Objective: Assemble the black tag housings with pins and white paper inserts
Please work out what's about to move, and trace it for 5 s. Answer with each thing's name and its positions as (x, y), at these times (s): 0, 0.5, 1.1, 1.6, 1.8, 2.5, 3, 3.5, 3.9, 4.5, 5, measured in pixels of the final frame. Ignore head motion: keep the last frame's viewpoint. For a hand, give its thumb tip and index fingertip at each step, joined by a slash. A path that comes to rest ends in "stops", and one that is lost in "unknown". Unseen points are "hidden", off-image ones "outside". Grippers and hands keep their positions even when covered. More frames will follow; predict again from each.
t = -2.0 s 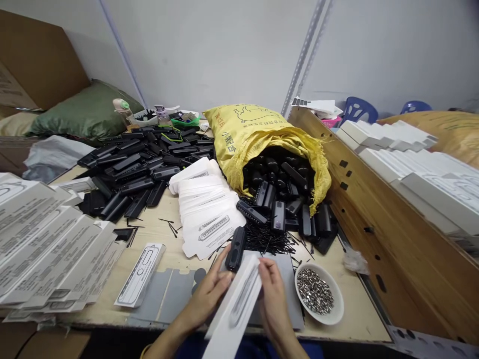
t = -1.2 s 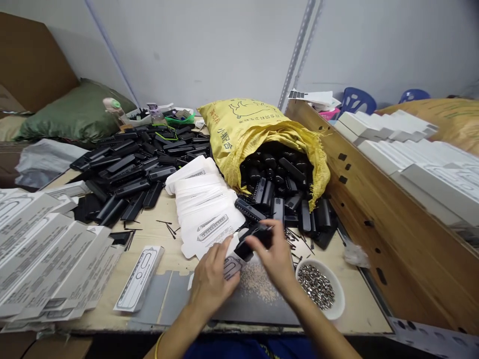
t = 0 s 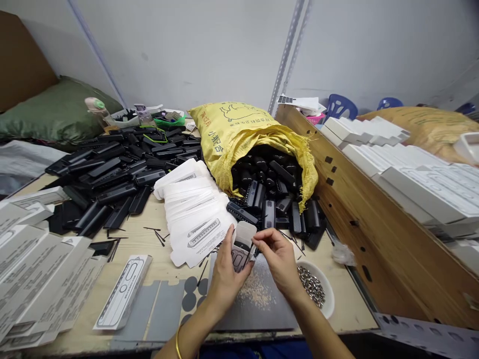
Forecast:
white printed carton: (241, 249) (244, 253) (228, 263) (132, 285) (116, 285) (115, 283) (121, 291) stops
white printed carton: (122, 291) (122, 291) (122, 291) (102, 301) (82, 306) (84, 296) (100, 288) stops
black tag housing: (242, 213) (242, 213) (242, 213) (242, 213) (242, 213) (242, 213) (247, 215) (248, 212) (237, 251) (249, 250) (245, 250)
small silver metal piece: hidden hidden hidden hidden hidden hidden hidden (311, 270) (268, 261) stops
left hand: (248, 259)/(232, 226) (246, 263)/(241, 240) (247, 268)/(234, 244) (146, 275)/(130, 263) (130, 277)/(119, 262) (130, 273)/(120, 258) (228, 219)/(237, 211) (227, 213)/(241, 205) (232, 240)/(232, 236) (240, 249)/(238, 243) (242, 246)/(246, 242)
right hand: (259, 236)/(260, 236) (248, 240)/(249, 229) (239, 273)/(233, 255) (250, 270)/(248, 263) (252, 267)/(250, 261) (287, 264)/(283, 259) (305, 280)/(300, 284) (318, 273)/(312, 272) (274, 263)/(272, 262) (275, 267)/(272, 270) (274, 264)/(271, 267)

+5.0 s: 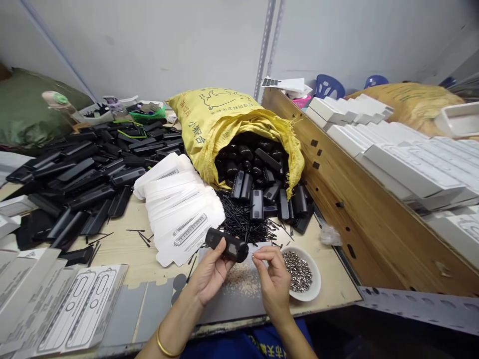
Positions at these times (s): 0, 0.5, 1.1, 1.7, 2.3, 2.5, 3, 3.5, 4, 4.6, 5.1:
white printed carton: hidden hidden (188, 231) (200, 222) (230, 276) (224, 284) (225, 293) (179, 241) (172, 238) (164, 242) (216, 252)
black tag housing: (226, 245) (220, 249) (236, 254) (229, 231) (229, 231) (229, 231) (229, 231) (229, 231) (229, 231) (229, 243) (228, 232)
left hand: (226, 240)/(230, 236) (225, 245)/(227, 240) (242, 253)/(237, 235) (203, 226)/(205, 221) (233, 246)/(224, 226) (234, 249)/(218, 228) (234, 254)/(212, 230) (201, 250)/(194, 223) (181, 238)/(176, 223) (172, 231)/(170, 220) (222, 256)/(220, 228)
right hand: (258, 256)/(255, 259) (249, 258)/(245, 261) (251, 230)/(247, 232) (218, 214)/(221, 214) (244, 228)/(238, 234) (242, 232)/(239, 233) (237, 247)/(235, 243) (228, 225)/(222, 227) (223, 244)/(212, 230) (225, 261)/(209, 250) (244, 224)/(240, 207)

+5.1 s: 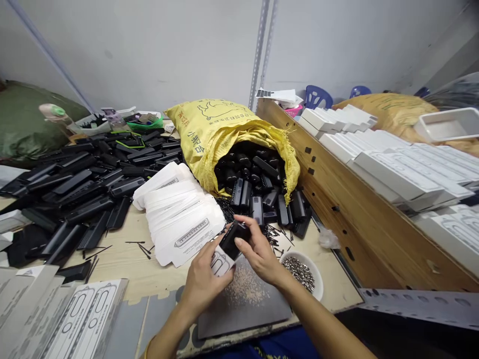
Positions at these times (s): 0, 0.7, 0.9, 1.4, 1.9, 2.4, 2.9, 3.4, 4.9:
white printed carton: (222, 260) (231, 245) (233, 247) (233, 245) (227, 253) (228, 256) (111, 280) (67, 323) (67, 323)
black tag housing: (257, 210) (257, 210) (257, 210) (257, 210) (257, 210) (257, 210) (257, 210) (261, 208) (213, 256)
thin black pin: hidden (259, 222) (243, 236) hidden hidden hidden hidden hidden hidden
left hand: (227, 265)/(224, 236) (241, 254)/(224, 227) (243, 254)/(226, 227) (241, 255)/(229, 230) (235, 257)/(220, 230) (236, 261)/(224, 238) (136, 268)/(114, 259) (270, 216)/(254, 197) (212, 246)/(214, 241)
right hand: (249, 231)/(244, 215) (264, 220)/(257, 222) (252, 227)/(245, 233) (244, 236)/(239, 223) (233, 249)/(225, 244) (232, 257)/(224, 249) (286, 258)/(281, 260) (297, 266)/(293, 269) (242, 265)/(237, 269)

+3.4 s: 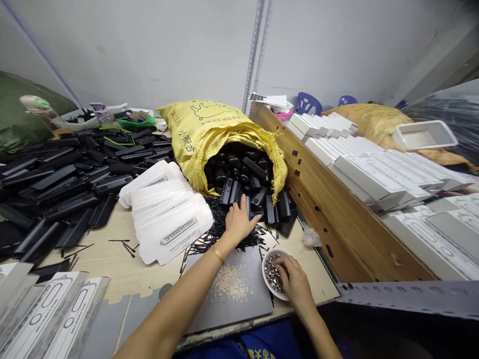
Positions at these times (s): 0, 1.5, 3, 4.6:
black tag housing: (245, 207) (195, 253) (202, 254) (207, 275)
left hand: (255, 216)/(240, 197) (196, 245)/(198, 240) (204, 247)/(201, 240) (170, 247)/(184, 245)
right hand: (278, 264)/(275, 267) (224, 263)/(220, 267) (230, 271)/(223, 280) (210, 281)/(219, 268)

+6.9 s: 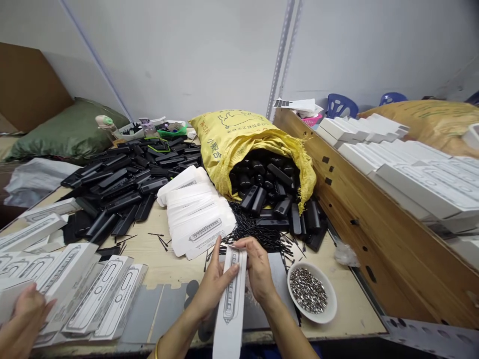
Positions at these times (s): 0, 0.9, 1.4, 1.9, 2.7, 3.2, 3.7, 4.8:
white printed carton: (231, 297) (199, 246) (228, 259) (233, 254) (233, 259) (231, 261) (135, 269) (115, 294)
black tag housing: hidden (244, 255) (239, 245) (233, 253) hidden hidden hidden hidden
black tag housing: (259, 200) (259, 200) (259, 200) (259, 200) (259, 200) (259, 200) (259, 200) (231, 231)
left hand: (239, 263)/(219, 239) (214, 249)/(205, 236) (236, 268)/(233, 241) (242, 266)/(232, 236) (242, 267)/(229, 234) (244, 266)/(235, 245) (151, 262)/(138, 257) (230, 224)/(230, 220)
right hand: (244, 242)/(241, 244) (239, 271)/(224, 263) (252, 238)/(249, 228) (260, 242)/(261, 247) (237, 253)/(232, 251) (238, 259)/(229, 250) (285, 264)/(279, 264) (275, 263)/(275, 261)

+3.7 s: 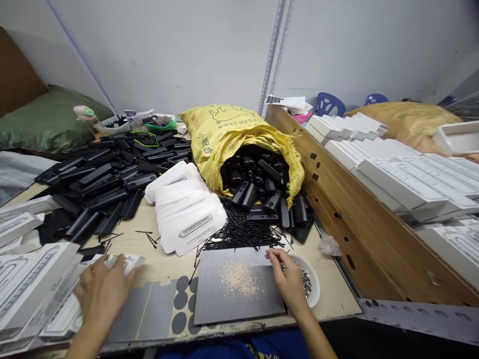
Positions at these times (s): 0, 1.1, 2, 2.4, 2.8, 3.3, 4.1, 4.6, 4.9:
white printed carton: (120, 267) (98, 294) stops
white printed carton: (195, 226) (195, 226) (195, 226) (195, 226) (195, 226) (197, 224) (214, 268) (221, 284) (223, 286)
black tag housing: (250, 196) (221, 226) (224, 251) (223, 253) (244, 263) (243, 248) hidden hidden hidden
small silver metal piece: hidden (257, 254) (246, 255) (245, 259) hidden hidden hidden hidden hidden
left hand: (138, 260)/(124, 255) (219, 219)/(219, 215) (219, 244)/(223, 238) (219, 246)/(222, 241) (250, 265)/(248, 254) (192, 236)/(189, 217) (224, 241)/(220, 219) (230, 256)/(211, 231) (227, 250)/(213, 226)
right hand: (273, 256)/(267, 257) (263, 255)/(263, 253) (250, 257)/(246, 259) (247, 262)/(245, 263) (273, 246)/(271, 240) (217, 225)/(217, 220) (227, 225)/(224, 226) (230, 230)/(228, 239) (236, 234)/(235, 232)

